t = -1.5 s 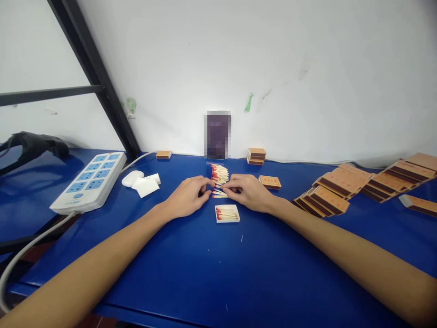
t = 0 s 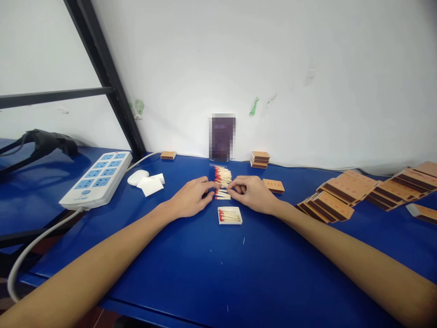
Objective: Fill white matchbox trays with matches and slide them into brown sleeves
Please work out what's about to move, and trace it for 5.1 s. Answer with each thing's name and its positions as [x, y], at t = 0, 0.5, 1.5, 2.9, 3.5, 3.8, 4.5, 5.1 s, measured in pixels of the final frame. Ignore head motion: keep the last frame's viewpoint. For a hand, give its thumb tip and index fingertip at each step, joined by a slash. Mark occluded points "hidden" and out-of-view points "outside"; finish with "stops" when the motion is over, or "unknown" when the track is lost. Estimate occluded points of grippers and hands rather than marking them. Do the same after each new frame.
small bunch of matches: [223, 195] [223, 195] [223, 194] [226, 193] [228, 211] hidden hidden hidden
left hand: [214, 193]/[222, 189] [211, 192]/[222, 186] [220, 195]/[222, 192] [214, 196]/[217, 195] [227, 216]/[217, 214] [228, 226]/[221, 210] [215, 193]/[217, 183] [215, 194]/[218, 184]
right hand: [230, 190]/[229, 193] [231, 185]/[232, 190] [225, 196]/[224, 195] [228, 195]/[231, 198] [235, 211]/[244, 218] [239, 211]/[242, 218] [234, 184]/[229, 182] [235, 188]/[226, 187]

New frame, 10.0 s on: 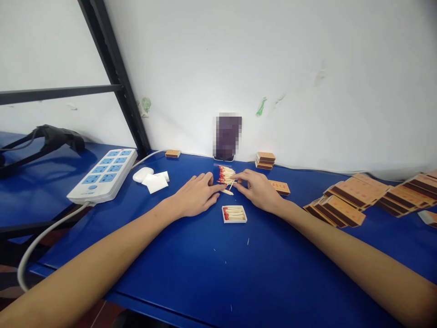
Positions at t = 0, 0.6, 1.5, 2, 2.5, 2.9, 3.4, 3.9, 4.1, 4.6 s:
right hand: [235, 183]/[230, 179] [234, 181]/[230, 181] [237, 188]/[231, 186] [235, 183]/[234, 187] [235, 184]/[235, 188] [238, 184]/[238, 189] [234, 187]/[237, 191] [233, 189]/[233, 194] stops

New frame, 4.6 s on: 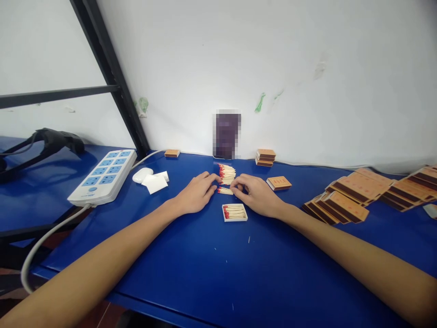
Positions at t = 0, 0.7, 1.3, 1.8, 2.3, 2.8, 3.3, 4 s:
left hand: [217, 186]/[221, 185] [222, 190]/[223, 190] [225, 192]/[222, 192] [224, 191]/[221, 192] [223, 191]/[221, 192] [223, 192]/[220, 193] [222, 192]/[224, 189] [216, 194]/[221, 191]

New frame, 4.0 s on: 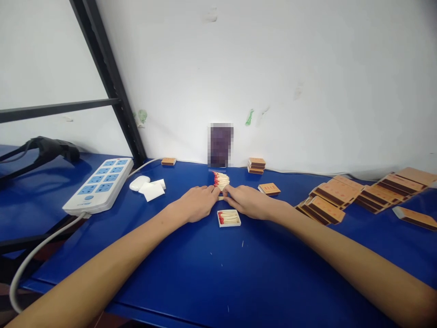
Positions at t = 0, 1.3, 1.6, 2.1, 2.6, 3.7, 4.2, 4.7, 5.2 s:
white matchbox tray: [229, 218] [228, 218] [228, 218] [229, 217] [224, 205] hidden hidden hidden hidden
brown matchbox sleeve: [269, 190] [269, 190] [269, 190] [259, 198] [248, 207] [226, 211] hidden hidden hidden
small bunch of matches: [221, 198] [227, 216] hidden hidden hidden hidden hidden hidden hidden
left hand: [212, 200]/[217, 198] [227, 224]/[221, 212] [225, 231]/[225, 211] [225, 223]/[227, 210] [223, 213]/[218, 202] [227, 227]/[205, 213] [228, 213]/[212, 217] [247, 222]/[231, 227] [303, 218]/[286, 215]
right hand: [226, 199]/[229, 200] [235, 217]/[239, 222] [234, 213]/[238, 217] [255, 189]/[246, 183] [253, 213]/[246, 204] [229, 221]/[221, 211] [312, 191]/[307, 184] [341, 212]/[318, 184] [336, 215]/[315, 200]

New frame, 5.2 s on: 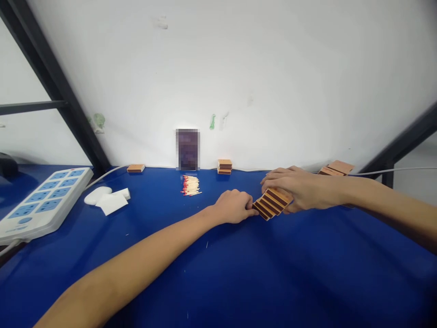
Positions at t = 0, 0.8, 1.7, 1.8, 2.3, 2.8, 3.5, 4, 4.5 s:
white matchbox tray: [113, 204] [113, 204] [147, 209] [145, 206] [187, 215] [199, 229] stops
left hand: [260, 214]/[247, 213] [138, 184]/[132, 183] [149, 211]/[159, 200] [149, 205]/[158, 194] [192, 205]/[194, 214] [193, 236]/[199, 221] [171, 202]/[184, 204] [185, 205]/[187, 200] [184, 204]/[186, 199]
right hand: [281, 209]/[267, 197] [233, 174]/[229, 167] [221, 173]/[218, 172] [223, 176]/[221, 176] [230, 192]/[208, 180] [215, 198]/[214, 188] [200, 194]/[201, 199] [196, 196]/[195, 199] [200, 197]/[195, 196]

